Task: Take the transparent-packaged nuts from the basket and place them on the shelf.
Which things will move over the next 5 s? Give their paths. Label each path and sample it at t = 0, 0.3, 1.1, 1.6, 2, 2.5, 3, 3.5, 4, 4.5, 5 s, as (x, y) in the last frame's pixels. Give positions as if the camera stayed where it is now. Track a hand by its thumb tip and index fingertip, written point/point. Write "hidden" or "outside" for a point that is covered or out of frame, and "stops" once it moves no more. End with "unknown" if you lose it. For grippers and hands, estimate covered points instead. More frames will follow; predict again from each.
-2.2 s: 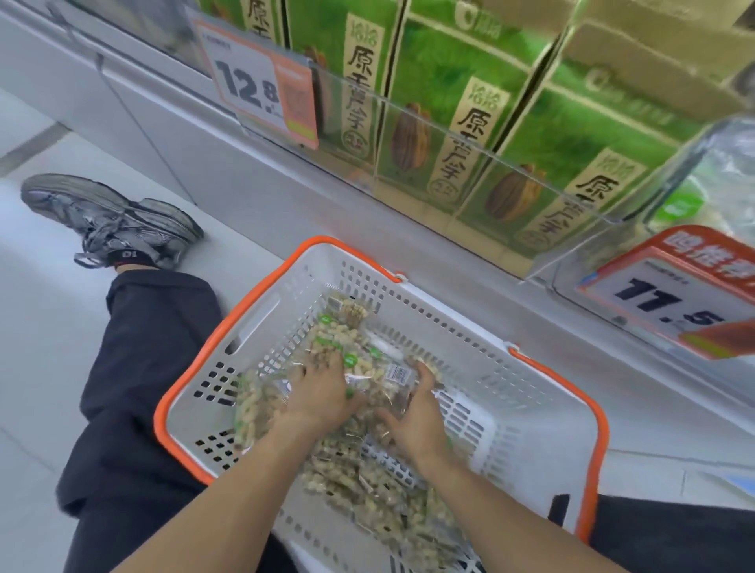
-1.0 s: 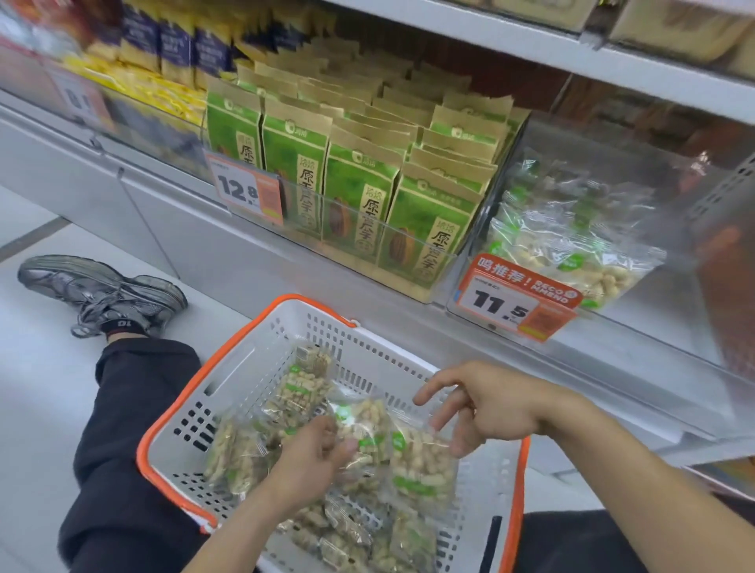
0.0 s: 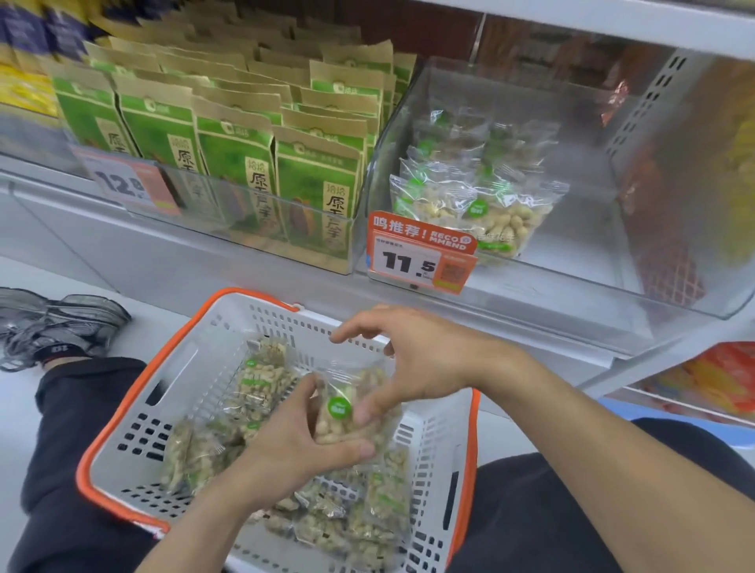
clear packets of peanuts with green labels: (354, 409) (360, 405) (546, 199) (561, 223) (530, 231) (516, 242) (512, 246) (506, 244) (491, 248) (494, 258) (494, 258)
left hand: (377, 454)/(343, 378) (383, 464)/(363, 382) (383, 250)/(394, 240) (462, 270)/(453, 222) (461, 270)/(452, 226) (464, 279)/(451, 228) (469, 274)/(450, 228) (458, 269)/(447, 230) (465, 255)/(444, 231) (433, 264)/(441, 258) (293, 430)/(291, 430)
right hand: (349, 422)/(328, 338) (384, 466)/(334, 353) (553, 249)/(573, 146) (558, 275)/(570, 185) (521, 254)/(523, 191) (505, 250)/(506, 213) (495, 249)/(549, 170) (496, 251)/(531, 162) (485, 247)/(534, 178) (540, 212)/(554, 189) (365, 390)/(357, 390)

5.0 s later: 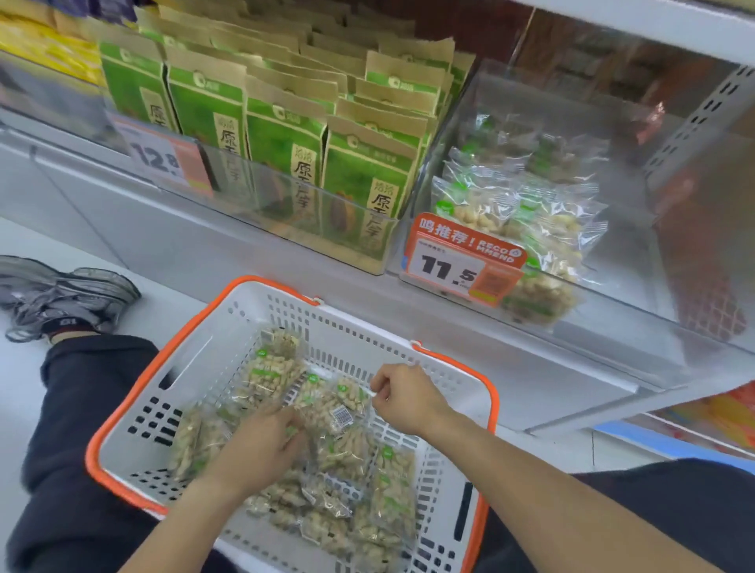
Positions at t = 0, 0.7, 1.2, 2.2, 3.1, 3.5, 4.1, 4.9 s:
clear packets of peanuts with green labels: (333, 416) (335, 418) (359, 440) (336, 368) (393, 352) (504, 354) (720, 215) (627, 187)
left hand: (306, 427)/(303, 427) (326, 418)/(306, 394) (355, 464)/(342, 438) (339, 377)/(331, 363) (433, 392)/(401, 348) (514, 411)/(502, 328) (552, 295)/(534, 235) (537, 282)/(540, 235)
right hand: (382, 393)/(374, 392) (342, 425)/(350, 400) (352, 437)/(379, 433) (344, 358)/(354, 336) (395, 373)/(422, 338) (538, 438)/(503, 261) (688, 249)/outside (610, 201)/(654, 184)

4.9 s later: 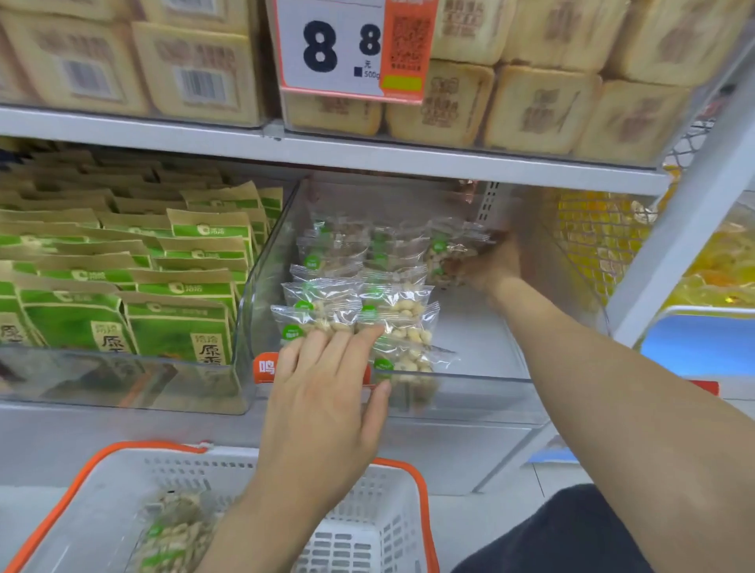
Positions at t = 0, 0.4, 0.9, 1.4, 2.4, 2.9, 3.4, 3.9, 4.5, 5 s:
clear packets of peanuts with green labels: hidden hidden hidden outside outside (227, 559) (243, 554) (298, 563) (469, 312) (492, 280)
left hand: (386, 381)/(376, 333) (392, 382)/(379, 335) (395, 375)/(378, 330) outside outside outside outside/(176, 538) outside/(290, 508) (413, 369)/(374, 294) (391, 379)/(389, 357)
right hand: (449, 265)/(476, 243) (445, 264)/(475, 239) (478, 264)/(484, 256) (281, 571)/(288, 567) outside (270, 569)/(284, 506) (295, 550)/(283, 500) (293, 511)/(291, 472) (469, 383)/(501, 278) (491, 313)/(509, 251)

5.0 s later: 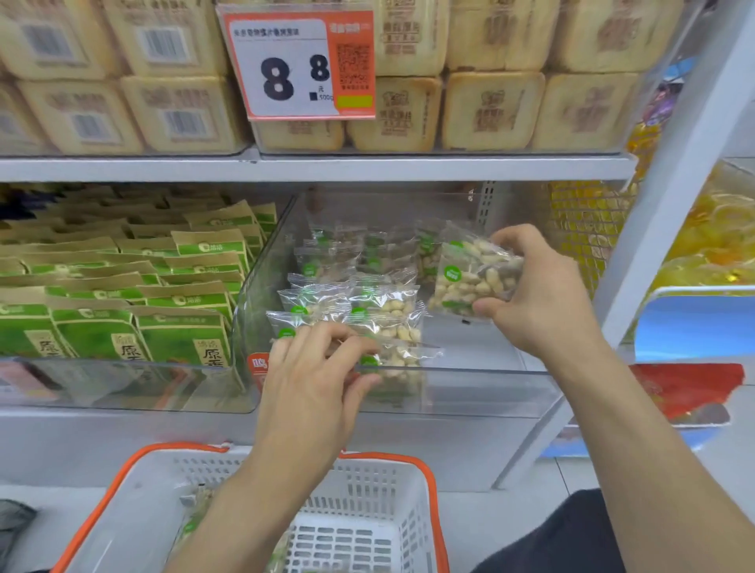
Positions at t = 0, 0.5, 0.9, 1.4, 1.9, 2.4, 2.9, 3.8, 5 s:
clear packets of peanuts with green labels: (474, 274) (446, 280) (445, 285) stops
clear packets of peanuts with green labels: hidden hidden hidden hidden hidden outside outside outside (324, 516)
left hand: (378, 373)/(374, 353) (378, 371)/(372, 360) (379, 371)/(374, 360) (381, 373)/(374, 360) (316, 420)/(316, 424) outside outside outside outside/(322, 485)
right hand: (475, 305)/(488, 244) (455, 280)/(457, 245) (443, 282)/(465, 259) (454, 278)/(487, 254) (352, 342)/(348, 331) (333, 572)/(349, 552) outside outside outside/(327, 470)

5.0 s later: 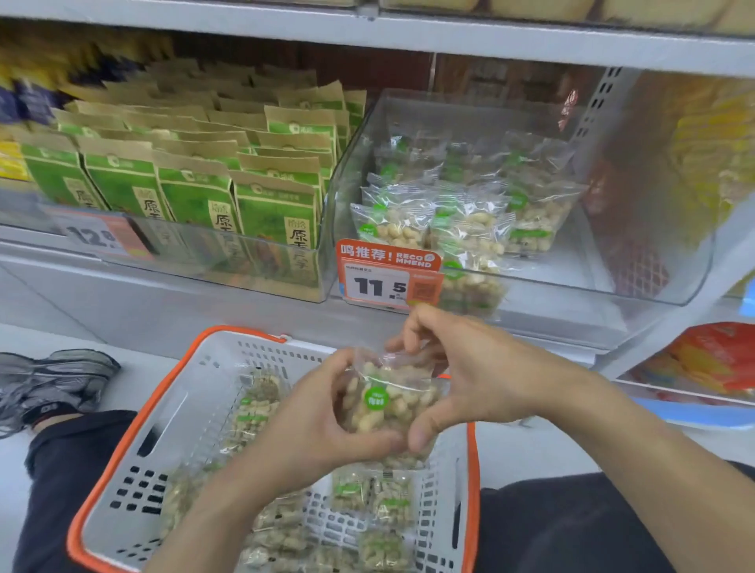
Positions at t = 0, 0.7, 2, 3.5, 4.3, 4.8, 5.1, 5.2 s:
clear packets of peanuts with green labels: (387, 399) (617, 161) (542, 243) (537, 236) stops
clear packets of peanuts with green labels: hidden hidden hidden (360, 547) (339, 517) (320, 467) (324, 443) (334, 446)
left hand: (405, 445)/(391, 371) (439, 271)/(442, 217) (453, 295)/(460, 262) (285, 510)/(300, 517) (321, 528)/(293, 507) (294, 480)/(280, 448) (311, 495)/(310, 437) (314, 505)/(327, 441)
right hand: (402, 452)/(403, 355) (578, 218)/(654, 114) (544, 254)/(571, 185) (362, 559)/(382, 515) (355, 528)/(377, 485) (341, 500)/(345, 446) (346, 475)/(350, 416) (346, 490)/(358, 418)

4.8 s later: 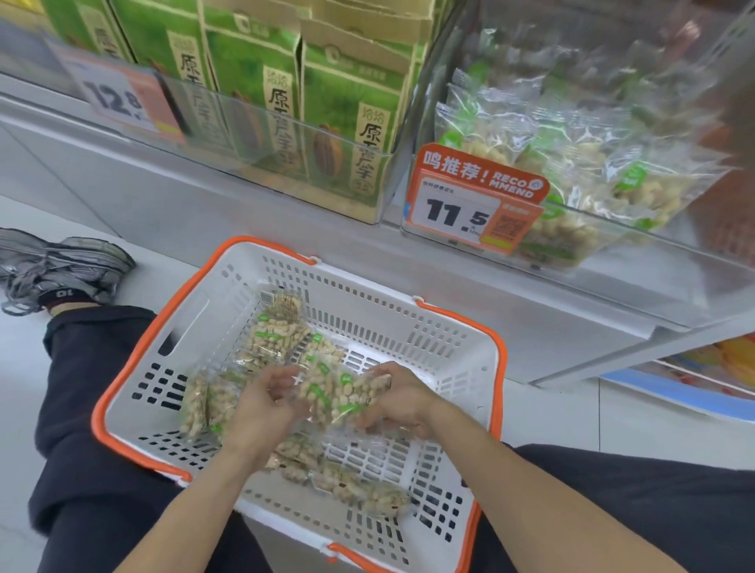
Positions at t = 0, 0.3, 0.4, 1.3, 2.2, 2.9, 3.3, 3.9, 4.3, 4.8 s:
clear packets of peanuts with green labels: (340, 395) (360, 372) (375, 375) (457, 341) (582, 273) (716, 200) (649, 239) (623, 244) (616, 246) (631, 250)
left hand: (314, 403)/(302, 371) (337, 422)/(338, 365) (344, 433)/(357, 373) (494, 380)/(476, 308) (621, 258)/(595, 193) (599, 193)/(629, 161) (594, 196)/(624, 169) (580, 206)/(599, 187) (592, 208)/(617, 172) (385, 330)/(385, 330)
right hand: (358, 428)/(365, 379) (377, 410)/(384, 352) (380, 425)/(396, 355) (509, 377)/(518, 317) (623, 359)/(640, 221) (718, 251)/outside (720, 240)/(717, 169) (669, 231)/(698, 195) (676, 222)/(725, 171) (429, 333)/(428, 330)

